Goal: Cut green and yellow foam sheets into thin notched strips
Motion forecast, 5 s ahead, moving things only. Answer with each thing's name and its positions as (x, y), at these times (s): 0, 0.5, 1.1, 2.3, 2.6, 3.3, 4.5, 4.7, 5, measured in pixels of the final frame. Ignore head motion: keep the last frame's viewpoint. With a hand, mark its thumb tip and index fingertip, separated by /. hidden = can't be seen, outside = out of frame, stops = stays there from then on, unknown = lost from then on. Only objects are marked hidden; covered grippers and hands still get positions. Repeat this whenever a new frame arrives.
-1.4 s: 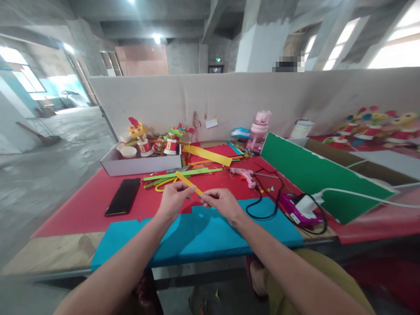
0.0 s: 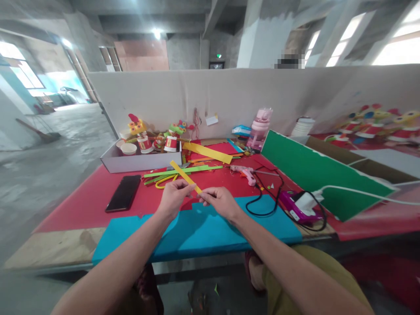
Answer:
narrow folded yellow strip: (194, 185) (195, 186) (193, 185) (190, 180) (188, 178) (185, 176) (181, 172) (180, 171) (177, 169)

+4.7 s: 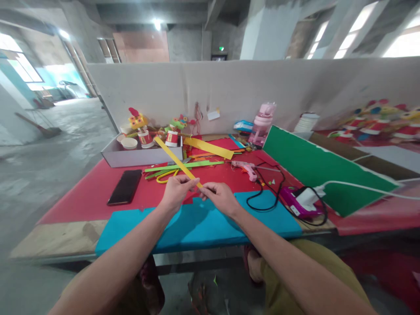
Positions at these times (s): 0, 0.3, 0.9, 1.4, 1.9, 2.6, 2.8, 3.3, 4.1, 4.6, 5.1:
narrow folded yellow strip: (181, 165) (178, 163) (174, 161) (173, 161) (168, 160) (182, 165) (179, 165) (182, 172) (172, 170) (170, 170) (175, 165)
left hand: (201, 179)/(196, 186) (197, 178)/(194, 184) (198, 179)/(194, 185) (198, 179)/(194, 185) (191, 173)/(187, 180) (205, 182)/(201, 188) (206, 183)/(202, 190) (202, 181)/(199, 188) (196, 177)/(193, 184) (196, 177)/(193, 184) (198, 179)/(195, 184)
right hand: (199, 188)/(199, 196) (199, 188)/(197, 194) (199, 189)/(199, 194) (199, 188)/(199, 194) (201, 189)/(201, 195) (201, 192)/(201, 195) (207, 191)/(206, 197) (207, 191)/(208, 186) (213, 183)/(216, 188) (214, 182)/(220, 188) (209, 193)/(208, 193)

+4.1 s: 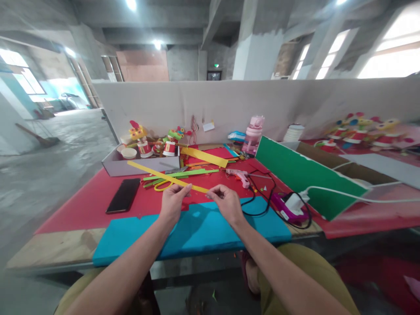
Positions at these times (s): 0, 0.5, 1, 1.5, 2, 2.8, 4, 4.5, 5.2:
narrow folded yellow strip: (169, 179) (167, 178) (172, 173) (175, 173) (176, 172) (174, 174) (180, 185) (183, 184) (184, 190)
left hand: (191, 185)/(189, 191) (191, 184)/(189, 191) (194, 186)/(190, 192) (195, 187)/(191, 193) (197, 189)/(193, 194) (201, 192)/(198, 199) (202, 193)/(198, 200) (204, 197)/(201, 201) (204, 197)/(202, 202)
right hand: (207, 190)/(210, 195) (207, 189)/(213, 194) (203, 199)/(203, 199) (200, 202)/(204, 200) (199, 202)/(200, 201) (202, 196)/(202, 197) (201, 198)/(202, 198) (202, 195)/(204, 202) (204, 195)/(204, 199)

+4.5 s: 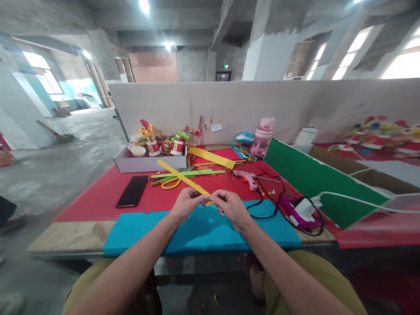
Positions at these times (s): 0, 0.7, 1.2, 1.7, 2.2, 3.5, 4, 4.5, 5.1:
narrow folded yellow strip: (190, 183) (192, 188) (193, 190) (193, 191) (200, 190) (238, 184) (246, 181) (235, 182) (206, 204)
left hand: (211, 196)/(208, 200) (211, 196)/(209, 202) (208, 193)/(206, 206) (205, 192)/(200, 204) (189, 178)/(186, 199) (210, 193)/(208, 203) (207, 196)/(202, 205) (197, 195)/(190, 203) (216, 206)/(212, 218)
right hand: (210, 195)/(211, 202) (211, 194)/(211, 199) (209, 197)/(208, 201) (210, 197)/(210, 202) (214, 196)/(216, 202) (209, 192)/(197, 191) (227, 182)/(212, 189) unknown

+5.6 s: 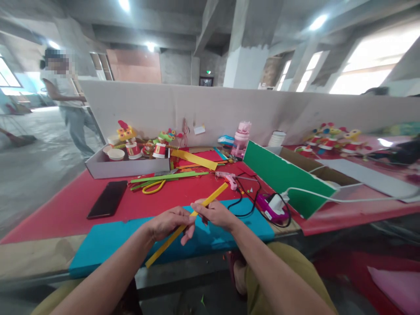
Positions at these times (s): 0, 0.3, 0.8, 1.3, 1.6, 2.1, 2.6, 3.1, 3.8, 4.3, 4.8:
narrow folded yellow strip: (192, 217) (192, 221) (189, 218) (186, 216) (187, 216) (184, 211) (189, 215) (212, 193) (217, 184) (184, 170) (179, 172)
left hand: (196, 218)/(192, 238) (195, 225)/(188, 244) (192, 222)/(184, 240) (193, 211)/(191, 231) (192, 216)/(189, 237) (190, 207)/(191, 226) (198, 211)/(198, 224) (192, 217)/(191, 231) (176, 197)/(175, 209) (158, 174)/(153, 179) (152, 164)/(150, 166)
right hand: (192, 205)/(203, 219) (202, 197)/(215, 211) (217, 188)/(227, 202) (190, 202)/(199, 219) (201, 192)/(214, 208) (216, 181)/(216, 198) (191, 200)/(198, 219) (219, 178)/(223, 194) (231, 173)/(231, 187) (237, 161)/(236, 173) (222, 170)/(222, 182)

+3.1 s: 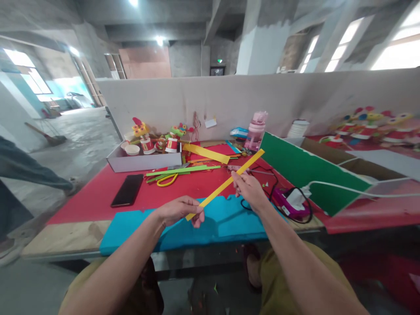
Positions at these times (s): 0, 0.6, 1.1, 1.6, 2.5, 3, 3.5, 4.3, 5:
narrow folded yellow strip: (224, 186) (230, 176) (196, 164) (191, 166) (184, 164) stops
wide yellow strip: (207, 153) (207, 153) (207, 153) (207, 153) (225, 148) (198, 186) (190, 191) stops
left hand: (205, 208)/(204, 222) (189, 189)/(188, 201) (171, 168)/(166, 172) (165, 158)/(163, 160) (221, 150)/(220, 151) (187, 187)/(190, 185) (185, 196)/(187, 195) (178, 191)/(176, 196) (174, 194)/(175, 196)
right hand: (232, 171)/(236, 187) (244, 166)/(245, 180) (251, 153)/(250, 165) (235, 163)/(235, 175) (238, 166)/(239, 153) (217, 186)/(208, 186) (196, 197)/(193, 189) (203, 188)/(205, 191) (202, 188)/(207, 190)

